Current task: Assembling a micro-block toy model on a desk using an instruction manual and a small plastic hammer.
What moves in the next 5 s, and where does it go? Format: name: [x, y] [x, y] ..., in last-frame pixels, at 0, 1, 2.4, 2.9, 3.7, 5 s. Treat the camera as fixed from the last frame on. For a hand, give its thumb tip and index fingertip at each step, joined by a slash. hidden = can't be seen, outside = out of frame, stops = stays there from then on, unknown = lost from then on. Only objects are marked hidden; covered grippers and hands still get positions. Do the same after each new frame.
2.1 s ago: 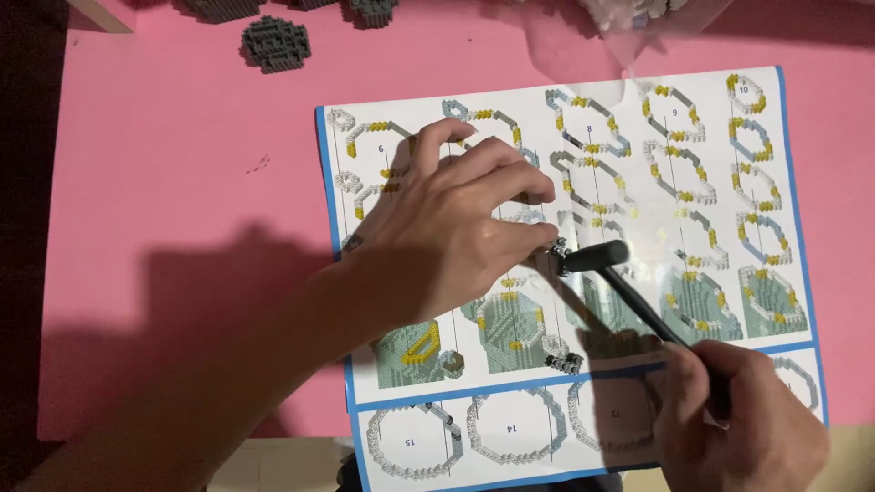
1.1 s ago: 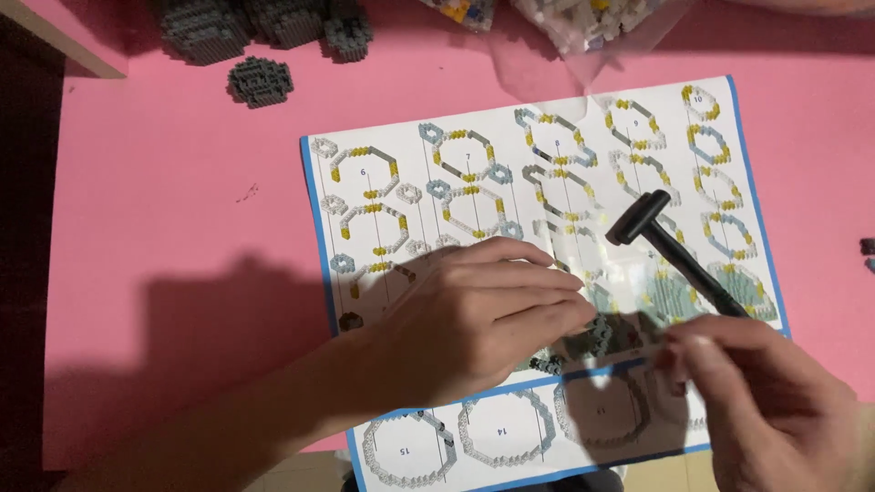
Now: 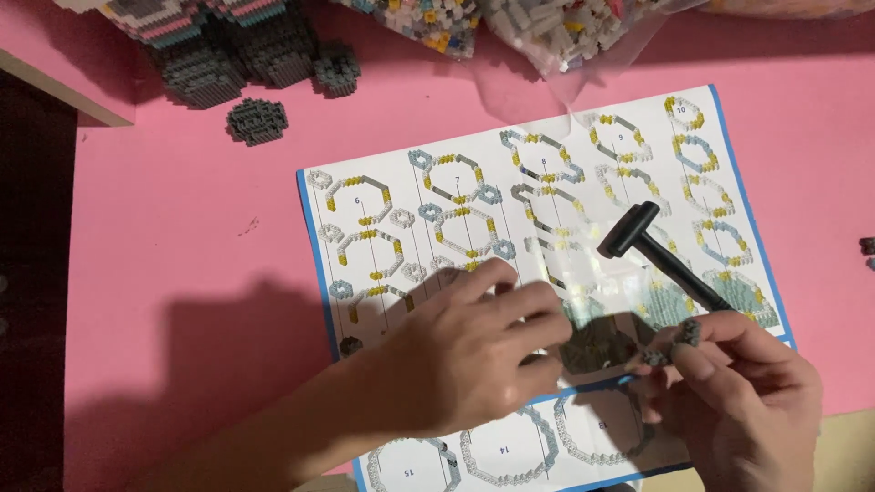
curved dark gray micro-block assembly: [675, 340] [603, 306] [582, 307] [566, 312] [584, 317] [576, 320]
left hand: [558, 350]/[539, 367] [558, 330]/[571, 304] [545, 313]/[548, 290] [544, 319]/[547, 302] [545, 320]/[553, 299] [543, 318]/[550, 307]
right hand: [683, 351]/[682, 348] [620, 320]/[611, 288] [598, 317]/[598, 317] [587, 314]/[582, 316] [589, 331]/[583, 340] [579, 332]/[574, 338]

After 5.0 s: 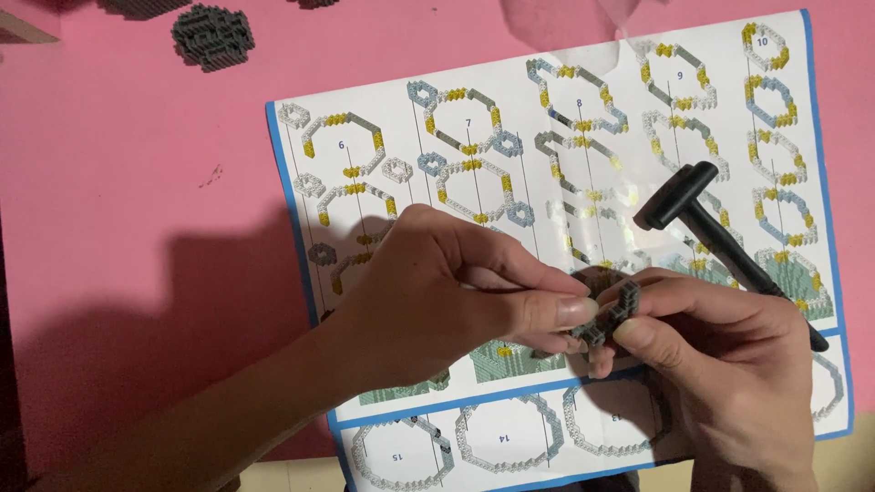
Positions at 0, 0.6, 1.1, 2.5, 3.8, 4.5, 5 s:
curved dark gray micro-block assembly: [614, 310] [602, 297] [593, 281] [620, 306] [601, 288] [602, 277] [586, 281]
left hand: [577, 311]/[585, 293] [570, 305]/[573, 288] [569, 284]/[573, 267] [578, 301]/[586, 286] [573, 297]/[578, 281] [584, 298]/[585, 271] [558, 306]/[555, 292]
right hand: [613, 321]/[605, 327] [604, 320]/[598, 314] [589, 299]/[598, 306] [624, 319]/[622, 311] [603, 306]/[606, 306] [602, 299]/[607, 297] [655, 280]/[625, 299]

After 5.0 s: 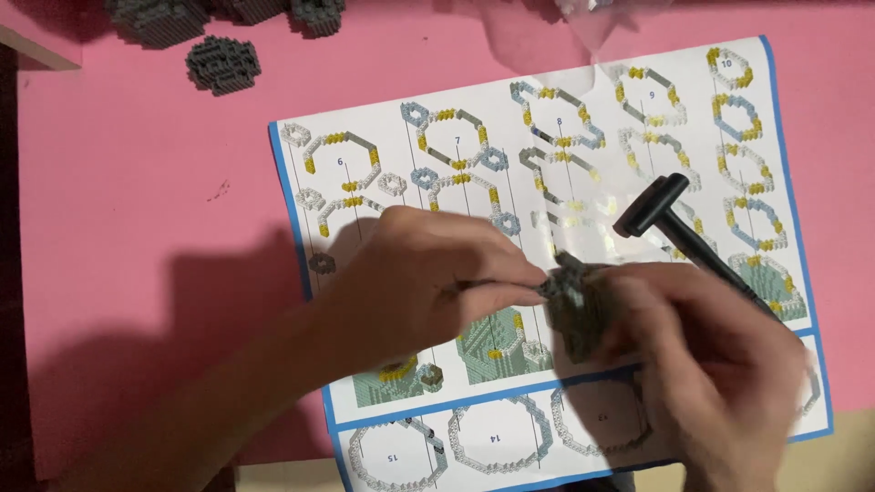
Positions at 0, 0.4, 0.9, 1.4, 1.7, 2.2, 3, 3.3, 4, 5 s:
small black plastic hammer: [689, 242] [691, 245] [704, 286] [625, 336] [610, 331] [618, 326] [631, 313] [632, 307] [650, 305] [619, 335]
curved dark gray micro-block assembly: [566, 283] [539, 275] [536, 277] [542, 282] [543, 279] [540, 281] [538, 273] stops
left hand: [539, 305]/[536, 291] [519, 315]/[532, 274] [532, 314]/[559, 265] [504, 296]/[557, 261] [503, 298]/[556, 266] [501, 295]/[553, 264] [512, 300]/[521, 259] [510, 300]/[516, 261] [513, 299]/[519, 258] [501, 291]/[521, 257]
right hand: [631, 281]/[604, 300] [723, 313]/[749, 286] [749, 357]/[774, 339] [658, 396]/[670, 395] [653, 395]/[669, 400] [650, 391]/[672, 394] [652, 373]/[677, 383] [653, 378]/[681, 382] [669, 376]/[696, 378] [650, 390]/[671, 395]

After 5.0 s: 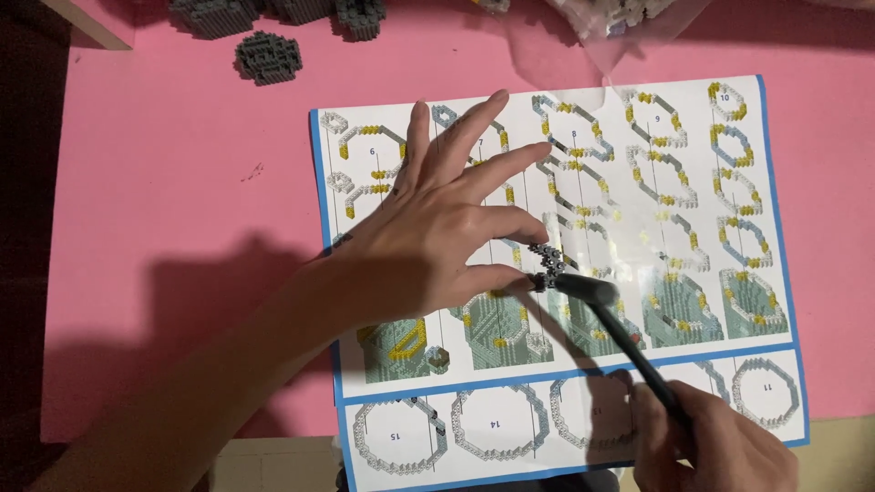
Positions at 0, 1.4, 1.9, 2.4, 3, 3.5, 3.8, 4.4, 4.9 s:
small black plastic hammer: [617, 333] [645, 340] [763, 286] [783, 246] [669, 264] stops
curved dark gray micro-block assembly: [551, 264] [556, 266] [557, 273] [556, 326] [541, 300] [499, 358] [500, 364] [500, 364] [490, 358]
left hand: [514, 279]/[535, 249] [521, 290]/[539, 249] [543, 283]/[545, 268] [542, 340]/[561, 314] [504, 233]/[520, 198] stops
right hand: [643, 387]/[661, 395] [659, 398]/[667, 394] [761, 354]/[771, 376] [791, 300]/[800, 320] [518, 331]/[584, 290] [488, 385]/[519, 331] [460, 409]/[546, 346] [544, 479]/[528, 397] [445, 384]/[438, 285]

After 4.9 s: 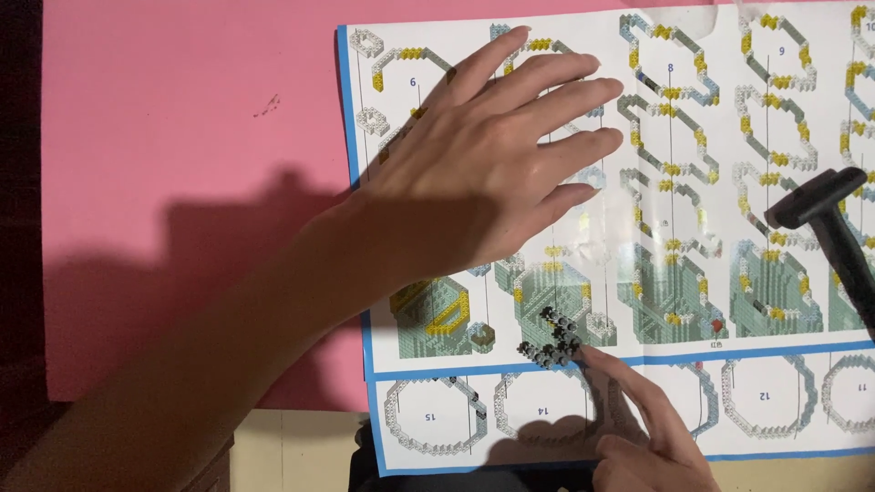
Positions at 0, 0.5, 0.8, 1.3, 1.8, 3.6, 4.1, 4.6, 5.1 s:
right hand: [512, 377]/[498, 250] [549, 474]/[518, 395] [576, 474]/[559, 378] [590, 447]/[595, 376] [568, 467]/[553, 402] unknown

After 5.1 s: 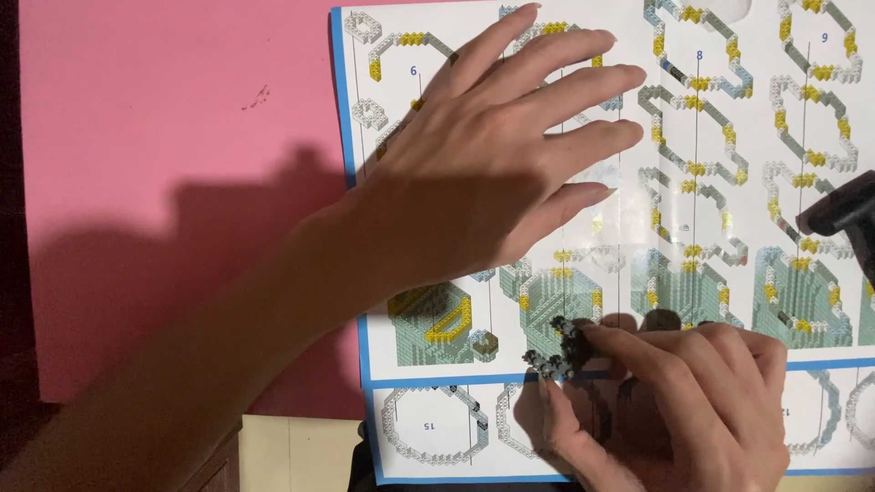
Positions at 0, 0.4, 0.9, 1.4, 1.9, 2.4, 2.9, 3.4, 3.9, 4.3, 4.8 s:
curved dark gray micro-block assembly: [559, 353] [492, 391] [525, 407] [608, 355] [644, 319] [596, 307] [586, 308] [586, 308] hidden hidden hidden
left hand: [595, 193]/[619, 136] [581, 108]/[612, 93] [599, 131]/[612, 111] [602, 38]/[641, 44] [612, 9]/[651, 72] outside outside outside/[579, 41] outside/[681, 68] [836, 107]/[833, 78] unknown
right hand: [527, 373]/[594, 326] [476, 406]/[531, 366] [515, 424]/[553, 373] [584, 370]/[656, 335] [616, 333]/[687, 304] [572, 328]/[645, 294] [750, 302]/[785, 273] outside outside unknown

